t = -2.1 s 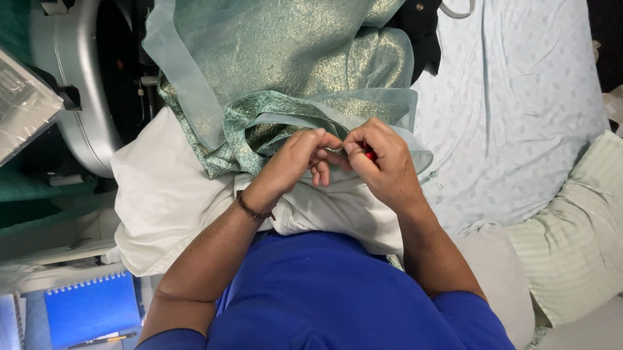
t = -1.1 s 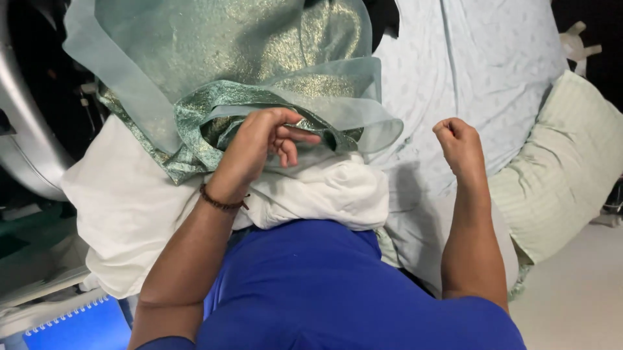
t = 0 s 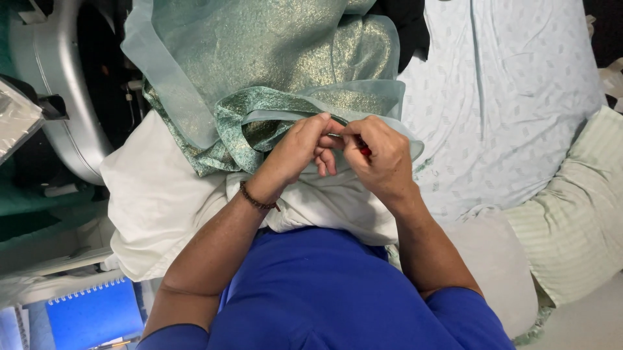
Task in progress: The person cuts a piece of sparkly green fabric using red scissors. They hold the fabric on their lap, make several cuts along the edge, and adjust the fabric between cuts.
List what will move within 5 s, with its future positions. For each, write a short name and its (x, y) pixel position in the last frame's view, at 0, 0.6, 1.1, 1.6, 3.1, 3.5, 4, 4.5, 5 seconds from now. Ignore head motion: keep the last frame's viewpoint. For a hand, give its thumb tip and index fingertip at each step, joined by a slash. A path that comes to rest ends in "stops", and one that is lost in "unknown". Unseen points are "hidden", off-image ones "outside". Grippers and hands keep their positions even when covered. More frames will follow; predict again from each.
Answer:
sparkly green fabric with sheer layer: (273, 74) (277, 75) (277, 74) (275, 70) (295, 77) (295, 77) (295, 77) (295, 77) (280, 99)
small red scissors: (364, 149) (408, 153) (402, 143) (377, 139) (363, 134) (363, 140) (478, 179) (405, 184) (425, 132)
left hand: (328, 115)/(348, 133) (324, 113)/(344, 132) (362, 152)/(369, 134) (333, 115)/(337, 115) (328, 112)/(333, 105) (279, 97)/(339, 107) (275, 115)/(282, 106) (275, 143)/(249, 117) (190, 114)/(208, 100)
right hand: (351, 134)/(345, 135) (388, 142)/(386, 141) (380, 135)/(377, 134) (356, 135)/(350, 114) (327, 125)/(337, 104) (345, 111)/(344, 107) (469, 162)/(469, 169) (378, 177)/(399, 158) (402, 125)/(403, 114)

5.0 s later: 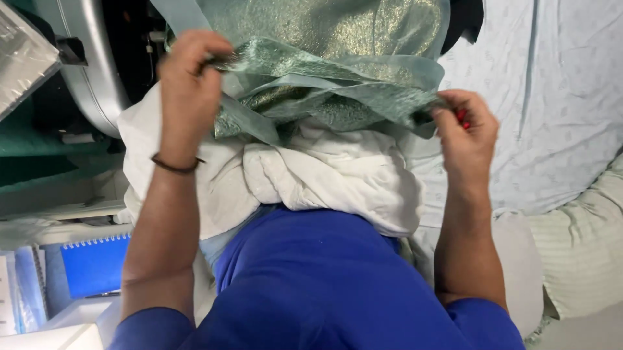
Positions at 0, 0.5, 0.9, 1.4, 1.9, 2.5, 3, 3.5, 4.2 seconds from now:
sparkly green fabric with sheer layer: (313, 53) (304, 57) (308, 45) (271, 25) outside outside (312, 19) (352, 49) (356, 53)
small red scissors: (463, 120) (486, 87) (491, 81) (459, 91) (323, 77) (331, 89) (501, 132) (466, 165) (437, 147)
left hand: (208, 68)/(230, 54) (155, 31)/(174, 24) (190, 66)/(181, 51) (277, 41)/(279, 49) (267, 59)/(279, 50) (270, 70)/(280, 57) (260, 57)/(269, 48) (252, 55)/(263, 50) (325, 141)/(335, 94)
right hand: (438, 109)/(441, 97) (464, 72)/(463, 66) (467, 66)/(470, 62) (430, 81)/(431, 82) (294, 66)/(294, 52) (302, 74)/(302, 77) (482, 117)/(479, 117) (449, 154)/(455, 150) (433, 135)/(424, 118)

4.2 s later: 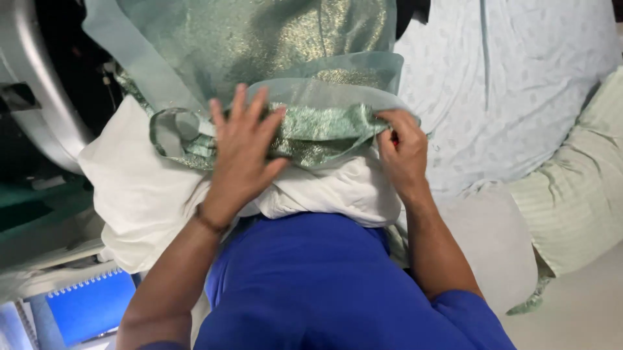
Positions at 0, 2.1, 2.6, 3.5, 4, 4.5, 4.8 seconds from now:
sparkly green fabric with sheer layer: (265, 70) outside (257, 29) (257, 56) (267, 60) (262, 66) (261, 61)
small red scissors: (395, 140) outside (435, 13) (353, 116) (377, 96) (394, 97) (384, 130)
left hand: (282, 152)/(280, 105) outside (127, 104)/(132, 63) (109, 84)/(128, 58) (146, 123)/(136, 77) (314, 127)/(322, 128) (309, 119)/(313, 135)
right hand: (389, 129)/(377, 113) outside (398, 54)/(405, 39) (335, 118)/(337, 115) (367, 103)/(370, 107) (369, 107)/(373, 102) (352, 125)/(354, 110)

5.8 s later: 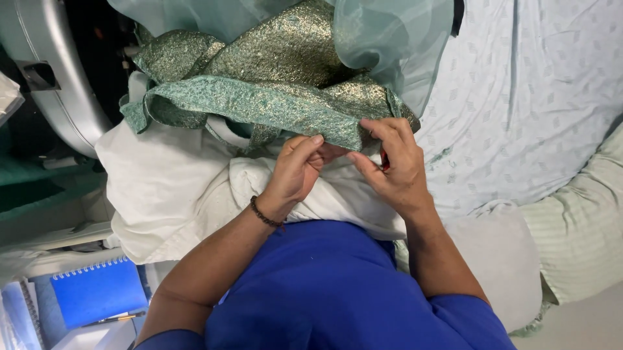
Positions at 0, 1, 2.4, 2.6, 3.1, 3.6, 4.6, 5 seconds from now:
sparkly green fabric with sheer layer: (287, 66) (284, 63) (212, 86) (233, 75) (237, 76) (240, 73) (244, 69) (242, 68)
small red scissors: (385, 160) (383, 155) (344, 142) (344, 131) (334, 128) (332, 128) (332, 125) (330, 119)
left hand: (320, 135)/(324, 149) (302, 129)/(310, 141) (281, 148)/(298, 142) (293, 150)/(295, 122) (292, 142)/(292, 126) (286, 137)/(288, 127) (278, 139)/(282, 129) (278, 135)/(281, 129)
right hand: (351, 149)/(363, 121) (346, 146)/(357, 114) (308, 142)/(285, 107) (305, 133)/(294, 104) (301, 131)/(293, 120) (299, 131)/(298, 127) (301, 125)/(289, 113) (306, 126)/(302, 97)

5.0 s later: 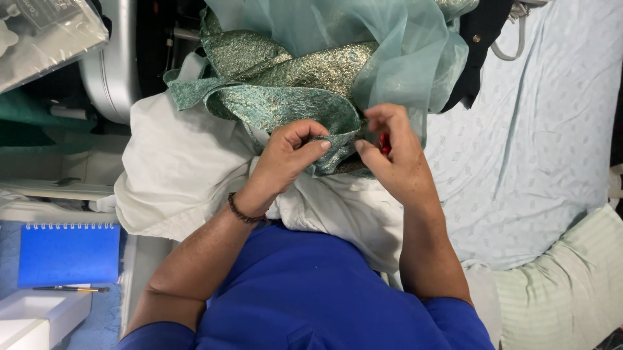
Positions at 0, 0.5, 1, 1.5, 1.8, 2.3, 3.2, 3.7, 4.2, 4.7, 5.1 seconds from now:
small red scissors: (386, 144) (362, 163) (358, 156) (357, 153) (357, 153) (356, 153) (358, 159) (357, 157) (348, 161) stops
left hand: (330, 144)/(332, 139) (331, 141)/(333, 135) (333, 140)/(333, 136) (334, 141)/(335, 138) (335, 141)/(335, 140) (333, 144)/(337, 141) (334, 144)/(336, 145) (334, 145)/(337, 148) stops
right hand: (361, 144)/(366, 117) (352, 160)/(356, 147) (341, 159)/(341, 144) (341, 153)/(343, 140) (342, 153)/(342, 139) (342, 154)/(342, 140) (340, 154)/(340, 144) (339, 156)/(339, 144) (340, 159)/(340, 134) (340, 159)/(337, 140) (338, 162)/(335, 139)

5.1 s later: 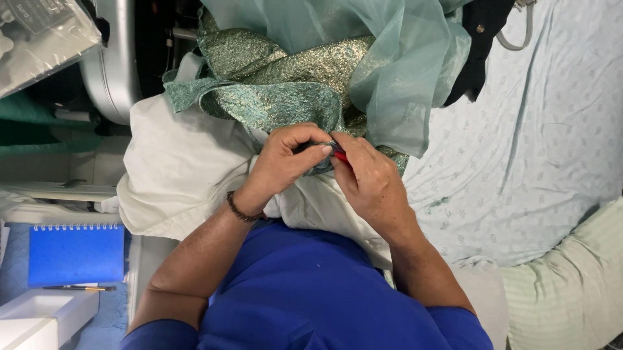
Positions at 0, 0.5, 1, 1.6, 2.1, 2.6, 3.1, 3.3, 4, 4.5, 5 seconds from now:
small red scissors: (342, 157) (360, 159) (353, 155) stops
left hand: (330, 147)/(334, 148) (327, 146)/(331, 142) (326, 144)/(330, 140) (324, 141)/(329, 134) (327, 143)/(331, 136) (329, 142)/(333, 137) stops
right hand: (334, 157)/(331, 134) (341, 156)/(347, 139) (338, 154)/(339, 143) (339, 153)/(339, 139) (340, 153)/(340, 142) stops

